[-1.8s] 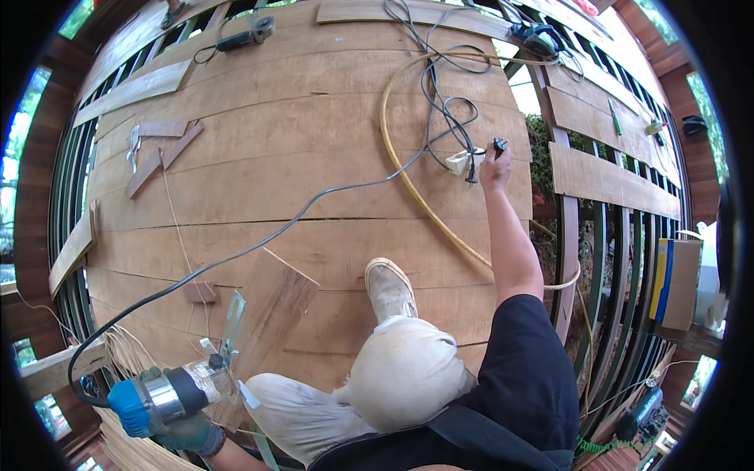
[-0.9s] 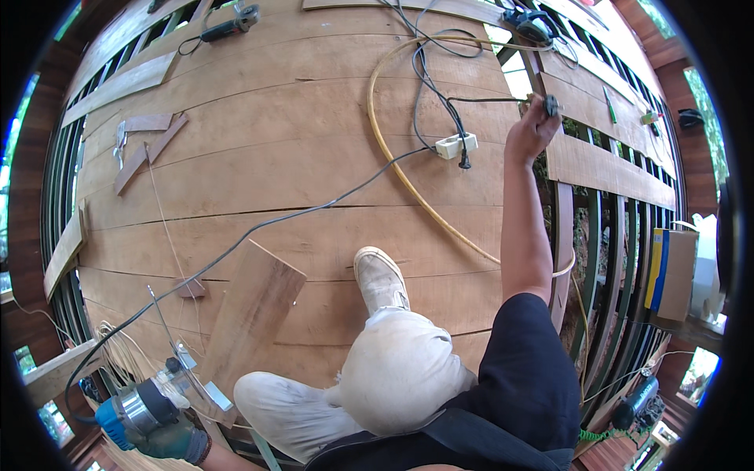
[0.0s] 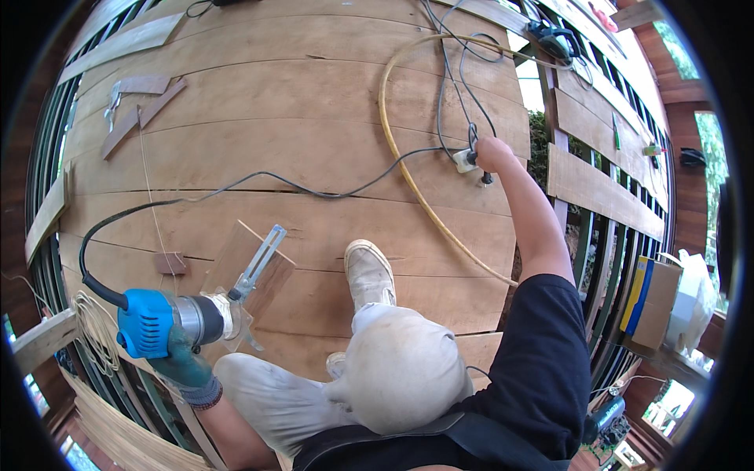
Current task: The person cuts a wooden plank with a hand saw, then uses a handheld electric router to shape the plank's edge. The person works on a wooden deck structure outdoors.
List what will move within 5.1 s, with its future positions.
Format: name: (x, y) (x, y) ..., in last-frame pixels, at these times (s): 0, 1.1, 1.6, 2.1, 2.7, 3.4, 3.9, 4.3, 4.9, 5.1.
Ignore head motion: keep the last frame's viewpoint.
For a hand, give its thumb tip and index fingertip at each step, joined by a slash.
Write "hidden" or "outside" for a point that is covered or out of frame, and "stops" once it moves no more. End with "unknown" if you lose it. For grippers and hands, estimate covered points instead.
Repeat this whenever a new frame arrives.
blue and silver electric trim router: (174, 321) (165, 325) (171, 313) (183, 310) (202, 293) (331, 171) (372, 205) (354, 205) (336, 256) (322, 257)
black power plug: (474, 154) (543, 97) (480, 135) (487, 156) stops
left hand: (166, 325)/(136, 303) (158, 328)/(139, 300) (163, 318)/(141, 292) (178, 316)/(150, 290) (204, 298)/(185, 283) (253, 220)/(235, 185) (358, 255)/(322, 246) (337, 260)/(263, 201) (401, 297)/(289, 308) (378, 292)/(291, 302)
right hand: (481, 158)/(480, 157) (545, 109)/(542, 104) (490, 139)/(489, 137) (494, 161)/(494, 160) (488, 149)/(488, 147) (311, 204)/(311, 178) (347, 216)/(350, 184) (350, 225)/(353, 188) (352, 262)/(355, 216) (337, 270)/(336, 225)

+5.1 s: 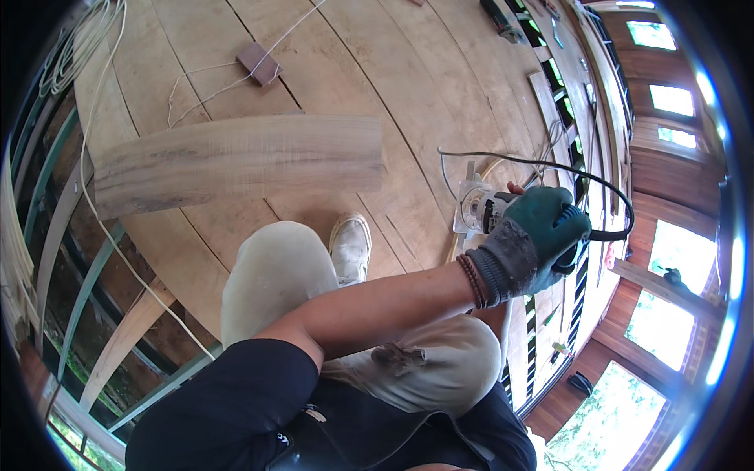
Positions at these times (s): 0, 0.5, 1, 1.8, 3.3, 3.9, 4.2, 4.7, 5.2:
blue and silver electric trim router: (521, 219) (491, 169) (453, 158) (440, 158) (433, 159) stops
wide wooden plank: (242, 160) (242, 160) (256, 168) stops
left hand: (566, 255)/(579, 231) (450, 155)/(444, 103) (225, 128)/(206, 116) (227, 125)/(207, 120) (226, 125)/(206, 124) stops
right hand: (482, 228)/(500, 208) (455, 164)/(474, 147) (417, 155)/(437, 136) (402, 157)/(428, 134) (394, 158)/(424, 134) (389, 160)/(420, 134) stops

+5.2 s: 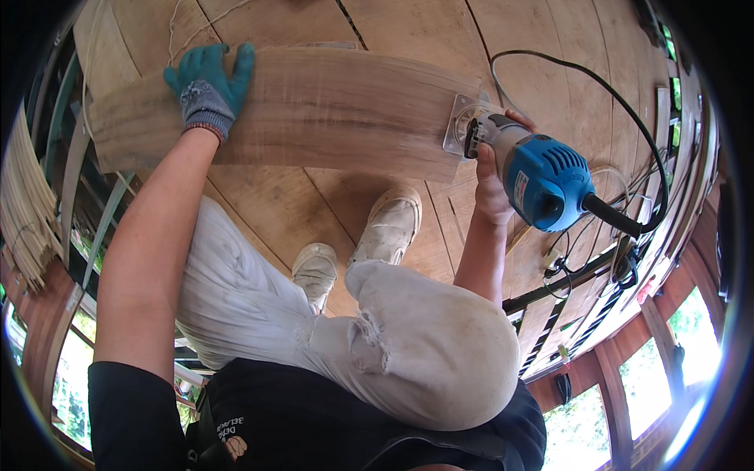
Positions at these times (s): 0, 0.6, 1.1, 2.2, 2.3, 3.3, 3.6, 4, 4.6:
blue and silver electric trim router: (529, 168) (536, 162) (541, 149) (550, 136) (550, 136) (555, 117) (556, 116) (551, 131) (542, 154)
right hand: (472, 143)/(528, 122) (476, 133)/(527, 114) (487, 120)/(525, 102) (499, 107)/(537, 91) (499, 106)/(537, 90) (501, 87)/(539, 76) (502, 85)/(538, 73) (502, 102)/(540, 85) (487, 125)/(533, 104)

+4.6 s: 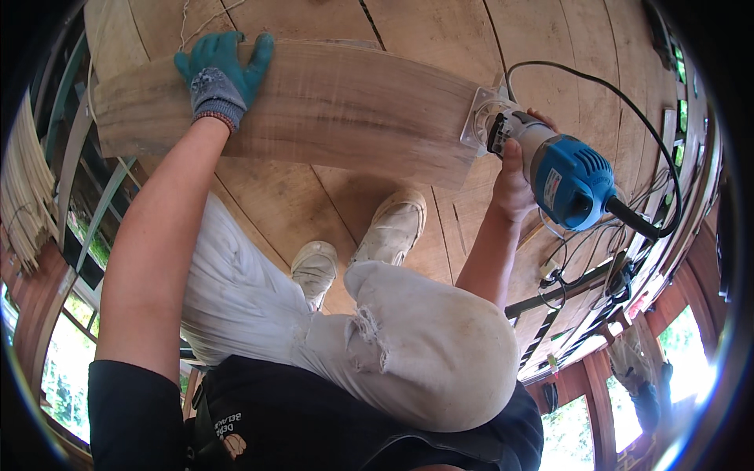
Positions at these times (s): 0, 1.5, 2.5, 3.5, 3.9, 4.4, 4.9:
blue and silver electric trim router: (551, 168) (534, 200) (551, 275) (539, 230) (543, 218) (544, 210) (543, 204)
wide wooden plank: (292, 102) (296, 102) (299, 92) (308, 107) stops
left hand: (270, 42)/(235, 38) (269, 41)/(234, 36) (337, 45)/(315, 12) (348, 58)/(321, 35) stops
right hand: (501, 136)/(546, 119) (481, 168)/(535, 152) (505, 245)/(557, 226) (496, 203)/(540, 176) (494, 187)/(543, 164) (494, 178)/(541, 158) (492, 172)/(537, 151)

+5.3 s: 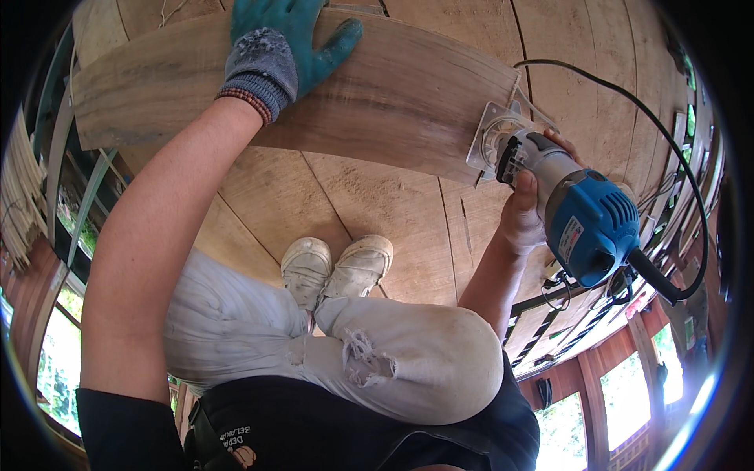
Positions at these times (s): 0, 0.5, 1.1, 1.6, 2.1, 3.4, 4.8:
blue and silver electric trim router: (573, 205) (574, 201) (574, 202) (575, 199) (562, 216) (533, 254) (552, 233)
wide wooden plank: (297, 86) (298, 86) (298, 87) (301, 87) (305, 86) (314, 89) (314, 90)
right hand: (520, 165)/(564, 144) (522, 161)/(570, 140) (525, 162)/(569, 139) (526, 157)/(571, 136) (508, 177)/(569, 159) (483, 219)/(550, 205) (501, 194)/(566, 174)

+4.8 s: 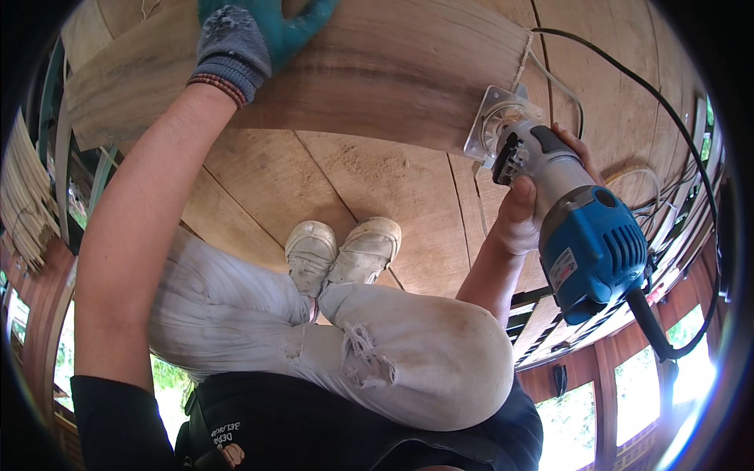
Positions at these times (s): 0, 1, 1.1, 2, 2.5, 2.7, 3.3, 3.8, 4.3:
blue and silver electric trim router: (574, 220) (595, 196) (587, 205) (539, 251) (552, 241) (550, 244) (556, 243) (569, 263) (592, 285)
wide wooden plank: (297, 65) (289, 62) (293, 63) (312, 71) (308, 71) (305, 71) (304, 72) (302, 70) (321, 56)
right hand: (513, 171)/(589, 151) (537, 142)/(594, 118) (525, 151)/(594, 129) (481, 212)/(555, 188) (498, 201)/(565, 174) (497, 202)/(568, 178) (494, 197)/(576, 183) (527, 220)/(591, 195) (563, 243)/(605, 224)

